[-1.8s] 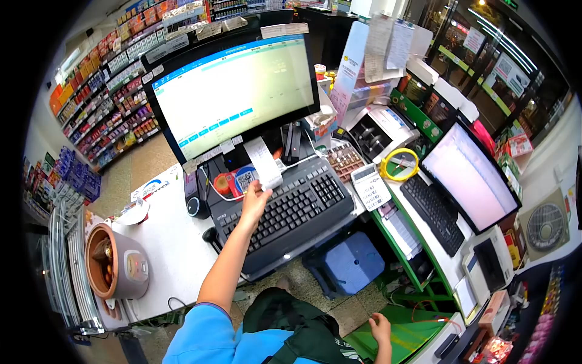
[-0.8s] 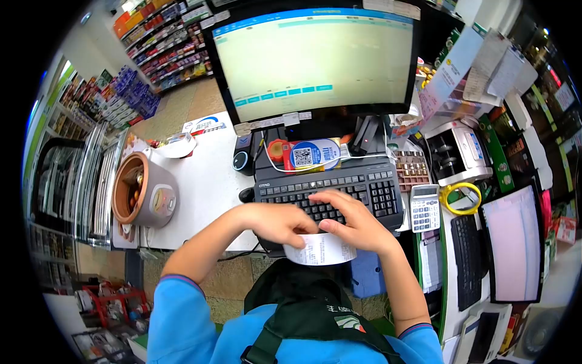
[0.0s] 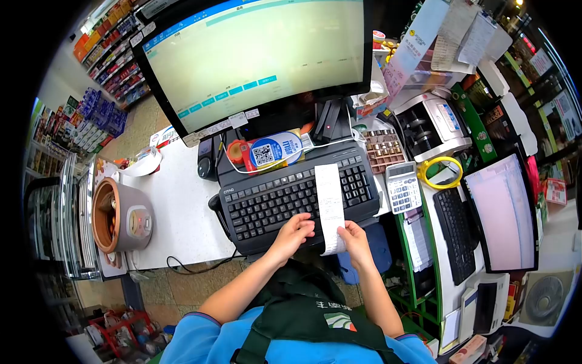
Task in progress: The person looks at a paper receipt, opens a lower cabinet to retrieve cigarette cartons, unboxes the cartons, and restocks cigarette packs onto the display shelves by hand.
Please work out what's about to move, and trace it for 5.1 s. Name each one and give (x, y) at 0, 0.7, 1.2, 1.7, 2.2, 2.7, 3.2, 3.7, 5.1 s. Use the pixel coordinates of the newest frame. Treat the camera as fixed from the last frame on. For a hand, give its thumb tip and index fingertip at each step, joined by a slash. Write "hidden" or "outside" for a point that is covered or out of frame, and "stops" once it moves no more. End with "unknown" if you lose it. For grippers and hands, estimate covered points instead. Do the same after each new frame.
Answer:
white paper receipt: (330, 207) (320, 214) (320, 219) (311, 214) (306, 209) (302, 209) (306, 208) (337, 210) (399, 318)
left hand: (312, 225)/(311, 218) (304, 189)/(302, 184) (305, 193)/(303, 186) (297, 182)/(294, 173) unknown
right hand: (338, 228)/(335, 225) (331, 236)/(328, 234) (330, 239)/(327, 236) (328, 239)/(321, 238) (324, 244)/(319, 242) (321, 247)/(317, 244) (324, 248)/(320, 243) (352, 247)/(350, 240) (401, 305)/(396, 304)

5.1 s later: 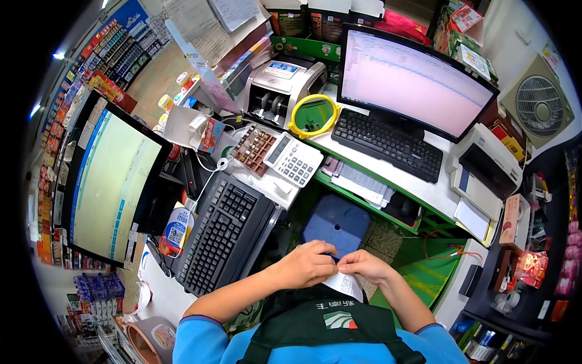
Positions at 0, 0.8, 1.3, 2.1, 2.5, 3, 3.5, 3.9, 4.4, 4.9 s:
white paper receipt: (343, 284) (363, 266) (343, 257) (379, 284) (399, 328) (414, 348) (436, 343) (435, 339) (431, 341) hidden
torn receipt piece: hidden (242, 134) (195, 123) hidden hidden hidden hidden hidden hidden hidden
metal clip with paper slips: hidden hidden hidden (435, 337) (435, 337) (431, 333) (427, 344) (426, 343) (422, 339) (436, 334)
green cabinet door with yellow tape: (423, 271) (423, 271) (423, 271) (423, 271) (435, 296) (458, 311) stops
left hand: (331, 274)/(334, 269) (242, 136)/(243, 127) (192, 129)/(191, 124) (369, 280)/(377, 268) (397, 323)/(398, 322) (419, 342)/(422, 340) (437, 340)/(441, 337) (433, 340)/(438, 333) (432, 342)/(440, 332) (413, 331)/(416, 324)
right hand: (339, 269)/(336, 271) (366, 247)/(364, 248) (350, 243)/(348, 246) (396, 281)/(394, 277) (433, 339)/(438, 337) (434, 335)/(435, 337) (435, 349)/(433, 347) (435, 352)/(435, 347) (431, 353)/(432, 347) (446, 342)/(450, 341)

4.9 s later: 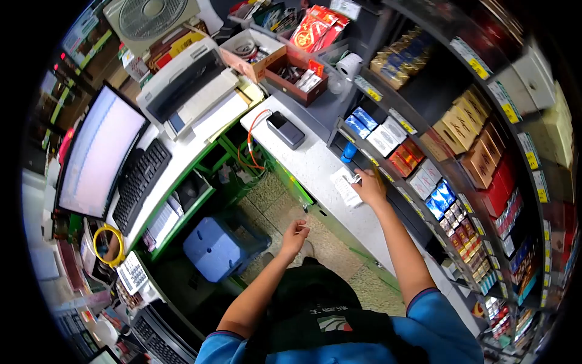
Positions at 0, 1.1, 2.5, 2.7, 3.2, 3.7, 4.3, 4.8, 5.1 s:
green cabinet door with yellow tape: (284, 177) (264, 183) (203, 197) (205, 197) (206, 195) (207, 194) (219, 193) (222, 191) (216, 193)
green cabinet door with slot handle: (341, 233) (338, 233) (356, 243) stops
left hand: (308, 228)/(304, 219) (270, 218)/(263, 209) (213, 213)/(212, 205) (213, 212)/(212, 204) (214, 213)/(214, 205) (217, 213)/(214, 203) (211, 209)/(212, 204) stops
right hand: (354, 183)/(357, 175) (313, 211)/(315, 200) (290, 150)/(289, 137) (291, 139)/(296, 132) (293, 138)/(299, 136) (292, 147)/(297, 137) (301, 140)/(303, 128) (306, 132)/(305, 126) (293, 144)/(291, 131)

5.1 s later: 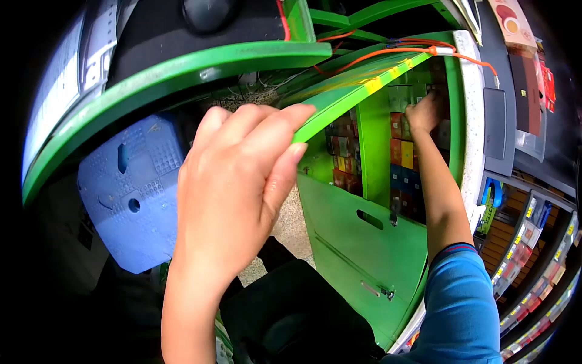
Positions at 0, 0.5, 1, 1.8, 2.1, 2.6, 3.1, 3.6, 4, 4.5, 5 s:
green cabinet door with yellow tape: (350, 89) (366, 83) (392, 77) (435, 84) (424, 84) (388, 115) (387, 128) (443, 169) (437, 171) (431, 176) (491, 163)
black cigarette carton: (424, 94) (432, 99) (443, 122) (487, 249) (480, 241) (479, 235) (463, 254) (444, 287) (446, 287) (460, 285) (475, 292)
left hand: (292, 142)/(294, 115) (298, 154)/(308, 118) (296, 147)/(304, 112) (314, 180)/(318, 132) (318, 189)/(316, 146) (340, 193)/(316, 148) (348, 211)/(322, 173) (416, 235)/(409, 217) (420, 223)/(409, 206) (413, 226)/(414, 195) (480, 249)/(489, 235)
right hand: (414, 105)/(433, 94) (420, 112)/(435, 110) (419, 159)/(443, 137) (500, 264)/(492, 256) (470, 280)/(456, 274) (467, 275)/(450, 273) (456, 297)/(439, 290) (448, 314)/(433, 311) (448, 309)/(451, 306) (442, 310)/(462, 287) (455, 317)/(473, 299)

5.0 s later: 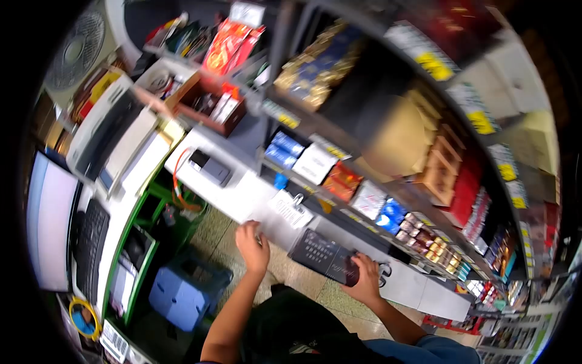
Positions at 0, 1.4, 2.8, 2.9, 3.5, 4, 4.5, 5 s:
metal clip with paper slips: (291, 208) (255, 213) stops
black cigarette carton: (327, 258) (300, 233) (312, 245) stops
small price label: (329, 147) (329, 147) (296, 114) (293, 113) (276, 106) (286, 119) (280, 114) (280, 114)
left hand: (262, 237)/(257, 224) (253, 221)/(246, 210) (260, 144)/(270, 110) (255, 141)/(268, 110) (260, 151)/(267, 113) (277, 154)/(277, 120) (293, 217)/(292, 198) (281, 232)/(280, 218)
right hand: (342, 284)/(354, 258) (320, 248)/(330, 230) (309, 128)/(311, 126) (304, 126)/(306, 122) (291, 138)/(287, 113) (422, 212)/(429, 205) (440, 108)/(451, 80) unknown

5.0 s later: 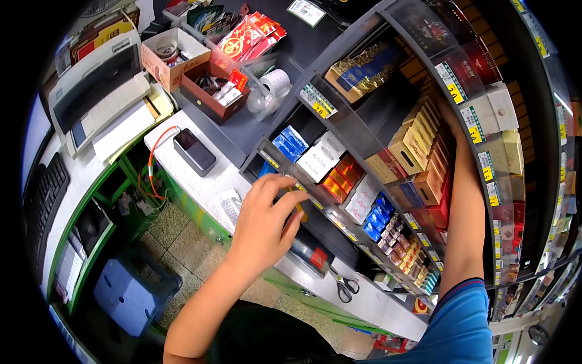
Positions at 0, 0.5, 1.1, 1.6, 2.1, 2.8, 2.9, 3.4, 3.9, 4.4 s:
gold and blue cigarette packs: hidden hidden hidden hidden hidden hidden (404, 89) (401, 108) (386, 110) (386, 119)
left hand: (296, 214)/(302, 197) (299, 213)/(305, 198) (283, 216)/(287, 205) (279, 215)/(283, 204) (274, 219)/(278, 207) (294, 229)/(297, 218) (296, 233)/(299, 222) (304, 248)/(308, 237) (389, 178)/(398, 129) (280, 249)/(280, 236)

